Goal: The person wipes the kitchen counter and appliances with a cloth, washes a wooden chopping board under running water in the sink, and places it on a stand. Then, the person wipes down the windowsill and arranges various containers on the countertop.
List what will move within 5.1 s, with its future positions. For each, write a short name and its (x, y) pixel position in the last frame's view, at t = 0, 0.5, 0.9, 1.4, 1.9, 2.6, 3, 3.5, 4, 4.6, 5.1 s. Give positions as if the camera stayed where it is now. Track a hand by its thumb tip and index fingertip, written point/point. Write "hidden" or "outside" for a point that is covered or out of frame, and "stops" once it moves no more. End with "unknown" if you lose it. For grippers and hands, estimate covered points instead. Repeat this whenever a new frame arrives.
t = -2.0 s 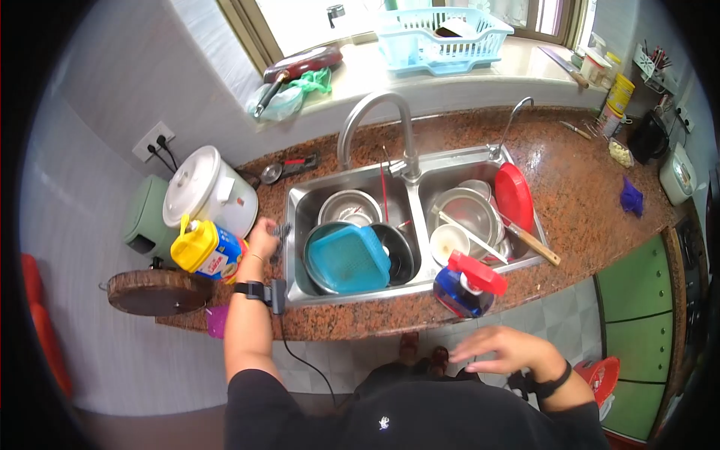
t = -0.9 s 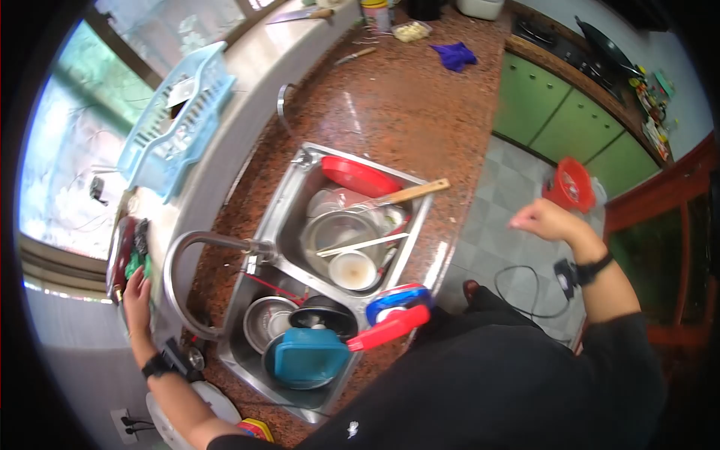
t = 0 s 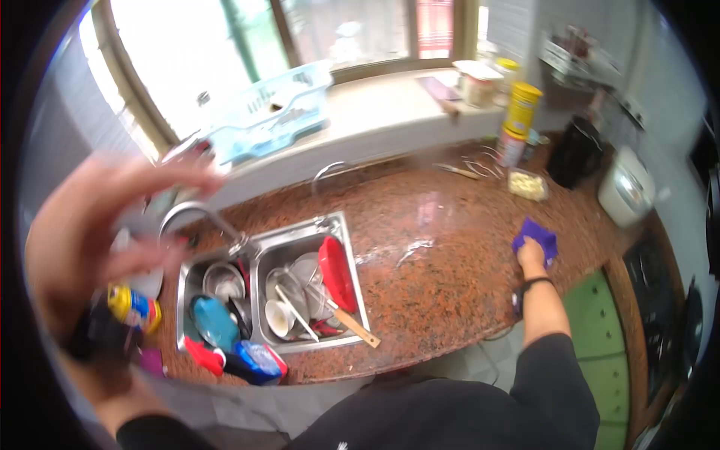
purple cloth: (537, 240) (524, 263) (489, 233) (503, 250) (564, 256) (524, 256) (495, 271) (518, 171) (405, 140) (367, 140) (351, 151)
blue spray bottle with red trigger: (248, 361) (248, 361) (244, 354) (377, 190) (410, 166) (371, 241) (170, 372) (168, 353) (174, 329) stops
left hand: (171, 287)/(178, 200) (97, 343)/(92, 327) (221, 334)/(200, 328) (386, 129)/(375, 127) (419, 119)/(411, 117) (354, 187)/(340, 181) (139, 341)/(124, 345) (147, 342)/(141, 345) (260, 354)/(244, 348) (277, 339)/(259, 337) (274, 347)/(257, 342)
right hand: (520, 243)/(530, 235) (541, 214)/(536, 217) (495, 208)/(492, 208) (506, 229)/(506, 229) (565, 238)/(566, 237) (522, 233)/(522, 234) (504, 234)/(499, 235) (505, 63)/(503, 78) (416, 90)/(419, 89) (378, 142)/(363, 141) (359, 154)/(351, 158)

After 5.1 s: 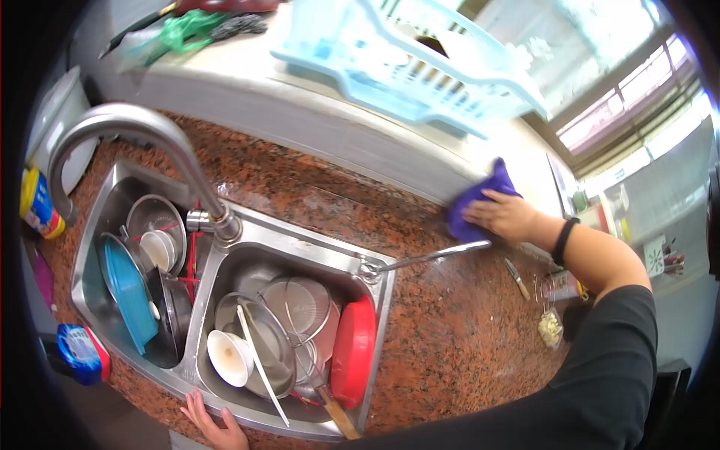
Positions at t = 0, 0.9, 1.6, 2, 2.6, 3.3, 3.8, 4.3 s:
purple cloth: (478, 205) (475, 198) (489, 193) (528, 204) (507, 158) (502, 186) (499, 178) (517, 142)
left hand: (219, 408)/(194, 392) (216, 409)/(194, 393) (330, 430)/(354, 369) (517, 83)/(527, 57) (431, 97)/(456, 54) (425, 92)/(463, 54) (418, 89)/(461, 55) (419, 85)/(461, 53)
right hand: (483, 218)/(466, 209) (486, 214)/(475, 204) (480, 178)/(475, 156) (509, 181)/(511, 167) (513, 130)/(520, 126) (497, 172)/(489, 145) (491, 149)/(491, 130) (506, 125)/(514, 123)

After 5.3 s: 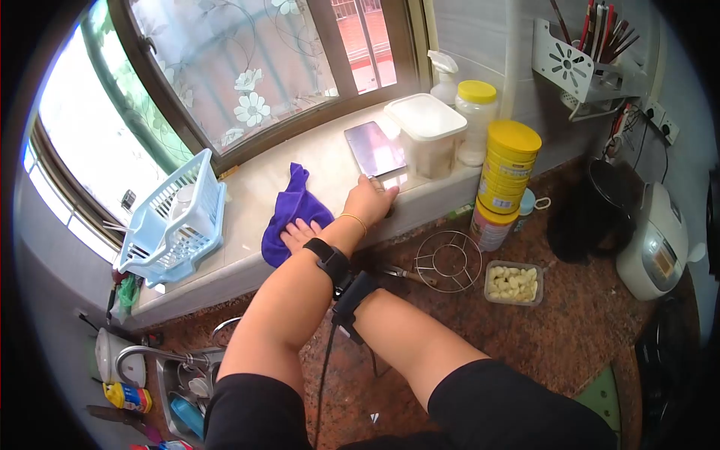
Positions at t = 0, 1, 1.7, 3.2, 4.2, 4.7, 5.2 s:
purple cloth: (292, 216) (269, 208) (329, 194) (285, 147) (263, 176) (293, 193) (309, 274)
cleaver with wooden handle: (375, 153) (239, 291) (285, 341) (329, 360) (327, 360) (313, 376) (238, 383)
left hand: (394, 190)/(366, 183) (216, 374)/(209, 352) (260, 415)/(250, 393) (316, 423)/(308, 412) (315, 419)/(310, 410) (303, 440)/(298, 427) outside/(235, 445)
right hand: (286, 255)/(283, 229) (303, 203)/(305, 187) (351, 202)/(352, 187) (307, 141)/(317, 134) (280, 195)/(272, 186) (313, 209)/(314, 190) (358, 235)/(341, 234)

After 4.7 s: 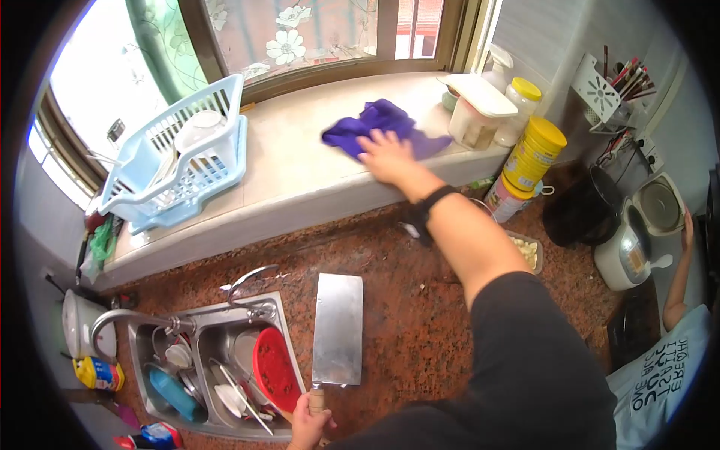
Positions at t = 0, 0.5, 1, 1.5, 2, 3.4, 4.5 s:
purple cloth: (377, 129) (413, 209) (503, 440) (559, 351) (565, 298) (548, 324) (548, 324)
cleaver with wooden handle: (336, 335) (306, 360) (291, 197) (292, 142) stops
clear container with white rectangular lid: (477, 111) (477, 111) (477, 111) (477, 111) (477, 111) (375, 366) (361, 382)
jar with red lid: hidden hidden hidden hidden hidden (467, 119) (431, 335)
left hand: (326, 410)/(318, 395) outside/(283, 430) (275, 239)/(277, 244) (280, 161)/(275, 178) (447, 118)/(425, 89) (355, 392)/(350, 384) (361, 416)/(348, 389)
right hand: (363, 154)/(362, 136) (419, 185)/(402, 181) (526, 344)/(519, 333) (547, 317)/(544, 307) (542, 269)/(537, 258) (461, 102)/(470, 85) (434, 350)/(408, 319)

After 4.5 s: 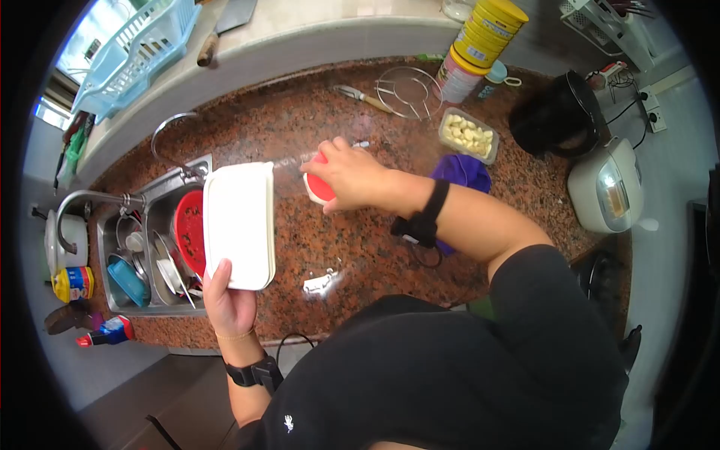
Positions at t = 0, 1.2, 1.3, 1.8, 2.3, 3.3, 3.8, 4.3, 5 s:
purple cloth: (461, 186) (413, 161) (391, 149) (364, 227) (368, 131) (425, 222) stops
clear container with white rectangular lid: (240, 225) (376, 185) (359, 178) (356, 176) (335, 175) (243, 32) (244, 18) stops
clear jar with yellow lid: (456, 9) (456, 9) (456, 9) (456, 9) (456, 9) (456, 9) (456, 9) outside (239, 99)
left hand: (221, 256)/(222, 228) (386, 221)/(386, 178) (378, 215)/(374, 168) (336, 197)/(347, 179) (337, 190)/(330, 162) (222, 34)/(222, 31) (251, 9)/outside (271, 65)/(274, 44) (249, 85)/(223, 63)
right hand: (332, 208)/(306, 166) (431, 162)/(417, 132) (404, 166)/(386, 135) (411, 251)/(380, 253) (394, 149)/(376, 127) (459, 203)/(456, 179) (482, 23)/(479, 7) outside outside

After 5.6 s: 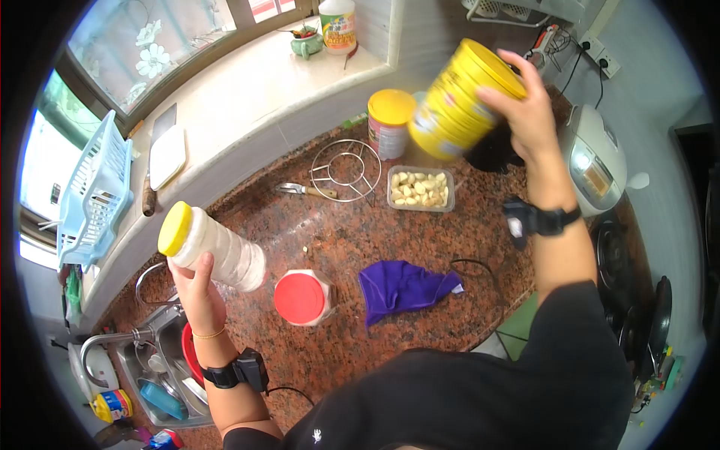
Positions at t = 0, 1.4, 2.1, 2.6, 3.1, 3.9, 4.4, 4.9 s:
clear jar with yellow lid: (212, 247) (506, 226) (502, 227) (502, 227) (502, 227) (502, 227) (502, 227) hidden
yellow canister: (465, 100) (545, 187) stops
clear tray of garlic cloves: (420, 189) (425, 190) (218, 140) (205, 128) stops
white spray bottle with green and orange label: (338, 25) (338, 25) (338, 25) (337, 20) (370, 32) (439, 188) (439, 188) hidden
left hand: (206, 250)/(183, 227) (394, 202)/(392, 207) (191, 159)/(195, 159) (220, 143)/(235, 151) (197, 247)/(204, 225) (218, 371)/(211, 348) (204, 363)/(203, 349) (208, 366)/(206, 351)
right hand: (480, 88)/(496, 54) (521, 237)/(508, 206) (476, 199)/(468, 170) (323, 8)/outside (362, 22)/outside (353, 47)/(344, 45) (332, 39)/(332, 37) (336, 36)/(342, 32)

